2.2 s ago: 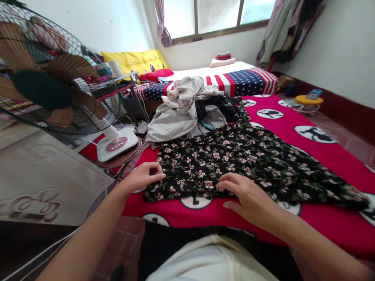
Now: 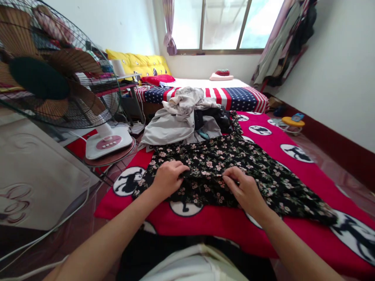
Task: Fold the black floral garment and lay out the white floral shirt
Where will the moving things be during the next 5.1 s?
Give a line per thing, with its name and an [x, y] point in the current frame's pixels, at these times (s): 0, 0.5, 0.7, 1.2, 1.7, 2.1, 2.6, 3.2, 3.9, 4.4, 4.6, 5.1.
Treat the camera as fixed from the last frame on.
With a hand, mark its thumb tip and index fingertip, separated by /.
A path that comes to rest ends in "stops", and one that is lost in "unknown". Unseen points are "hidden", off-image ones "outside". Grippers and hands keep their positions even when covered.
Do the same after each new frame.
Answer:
black floral garment: [223, 168] [222, 169] [222, 170] [222, 169] [222, 171] [220, 170] [216, 171] [211, 166] [223, 163] [221, 167] [221, 169] [217, 172]
left hand: [181, 176]/[190, 171] [168, 157]/[170, 156] [167, 147]/[167, 147] [153, 163]/[155, 162] [145, 172]/[150, 173] [140, 180]/[146, 185] [179, 173]/[182, 176] [242, 192]/[249, 183] [242, 201]/[245, 185] [215, 194]/[213, 171] [184, 186]/[181, 166] [198, 150]/[199, 143]
right hand: [225, 176]/[225, 180] [228, 175]/[229, 171] [235, 175]/[235, 170] [250, 190]/[248, 188] [268, 198]/[265, 197] [274, 202]/[270, 202] [295, 187]/[291, 186] [318, 202]/[310, 200] [238, 192]/[241, 169] [232, 192]/[236, 172] [230, 193]/[232, 173] [228, 194]/[229, 175]

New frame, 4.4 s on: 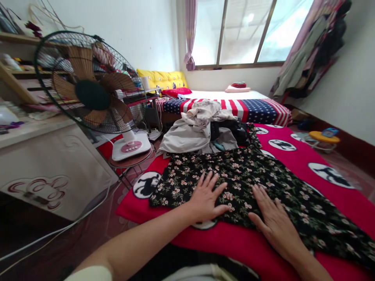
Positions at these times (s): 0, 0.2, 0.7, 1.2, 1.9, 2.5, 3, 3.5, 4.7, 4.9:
black floral garment: [237, 181] [237, 184] [233, 186] [233, 188] [228, 179] [233, 187] [229, 185] [232, 194] [226, 193] [225, 193]
left hand: [231, 210]/[228, 184] [197, 196]/[195, 176] [213, 161]/[215, 154] [220, 155]/[221, 153] [219, 156]/[222, 155] [220, 156]/[221, 155] [217, 153]/[220, 151] [202, 161]/[208, 160] [174, 172]/[178, 170] [173, 168]/[170, 167]
right hand: [249, 211]/[254, 188] [247, 212]/[249, 189] [245, 212]/[246, 191] [249, 208]/[246, 194] [251, 136]/[258, 132] [282, 125]/[282, 127] [368, 106]/[358, 110] outside [282, 208]/[280, 195] [269, 202]/[263, 192]

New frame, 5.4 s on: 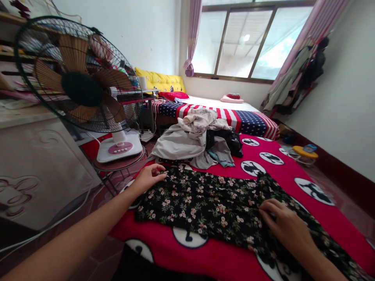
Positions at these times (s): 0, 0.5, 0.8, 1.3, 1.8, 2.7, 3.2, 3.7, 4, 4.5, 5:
black floral garment: [220, 205] [218, 205] [217, 205] [219, 204] [220, 205] [210, 202] [220, 205] [213, 205] stops
left hand: [167, 175]/[164, 171] [165, 186]/[161, 182] [162, 181]/[162, 181] [171, 184]/[177, 182] [188, 195]/[187, 179] [232, 219]/[239, 211] [232, 204]/[224, 172] [238, 192]/[234, 173] [241, 187]/[232, 177] [247, 200]/[250, 203] [250, 198]/[253, 196]
right hand: [261, 209]/[261, 211] [248, 205]/[243, 200] [247, 199]/[246, 200] [227, 210]/[223, 204] [234, 218]/[229, 213] [329, 269]/[326, 267] [261, 193]/[258, 181] [285, 189]/[282, 184] [266, 178]/[265, 175] [293, 198]/[290, 196] [275, 193]/[275, 193]

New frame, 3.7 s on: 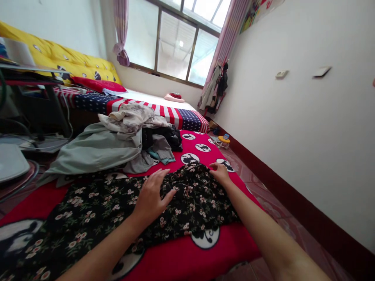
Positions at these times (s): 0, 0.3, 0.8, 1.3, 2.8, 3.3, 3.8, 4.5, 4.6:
left hand: [173, 187]/[169, 169] [179, 180]/[173, 172] [182, 191]/[185, 193] [184, 188]/[187, 185] [166, 198]/[172, 192] [161, 183]/[160, 187] [184, 199]/[182, 177] [124, 186]/[136, 179] [119, 188]/[130, 183]
right hand: [211, 170]/[208, 167] [199, 165]/[199, 163] [214, 175]/[213, 174] [204, 175]/[205, 176] [218, 177]/[216, 177] [189, 191]/[182, 180] [194, 182]/[190, 180] [208, 179]/[206, 174] [208, 181]/[206, 175]

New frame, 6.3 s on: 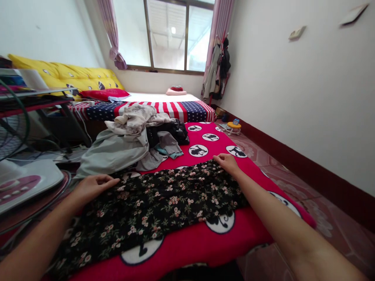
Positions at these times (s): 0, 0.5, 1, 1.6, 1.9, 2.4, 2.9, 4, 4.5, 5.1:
black floral garment: [167, 201] [166, 202] [168, 201] [170, 199] [171, 199] [174, 200] [180, 198] [170, 200] stops
left hand: [121, 180]/[115, 186] [112, 184]/[114, 182] [163, 180]/[166, 181] [166, 174]/[167, 172] [167, 172]/[170, 166] [171, 174]/[171, 171] [169, 175]/[169, 173] [86, 215]/[95, 216] [103, 188]/[104, 188] [163, 185]/[174, 183]
right hand: [213, 156]/[215, 162] [225, 169]/[225, 170] [221, 163]/[221, 165] [203, 158]/[204, 156] [207, 158]/[209, 160] [199, 165]/[203, 167] [192, 166]/[191, 167] [166, 199]/[168, 201] stops

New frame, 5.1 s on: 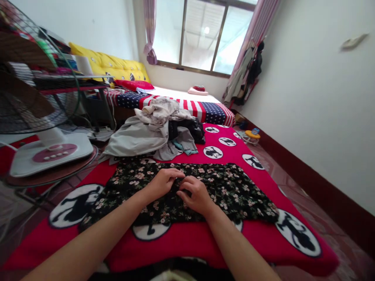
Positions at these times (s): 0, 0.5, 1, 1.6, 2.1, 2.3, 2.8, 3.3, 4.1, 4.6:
left hand: [177, 177]/[187, 178] [189, 184]/[195, 175] [199, 190]/[203, 178] [212, 204]/[214, 189] [210, 203]/[213, 186] [210, 204]/[212, 189] [183, 181]/[187, 172] unknown
right hand: [178, 193]/[180, 193] [180, 191]/[179, 193] [239, 172]/[240, 172] [238, 170]/[239, 173] [201, 180]/[201, 170] [203, 179]/[204, 169] [201, 181]/[204, 169] [227, 159]/[223, 159] [200, 165]/[201, 156] [188, 179]/[192, 166]

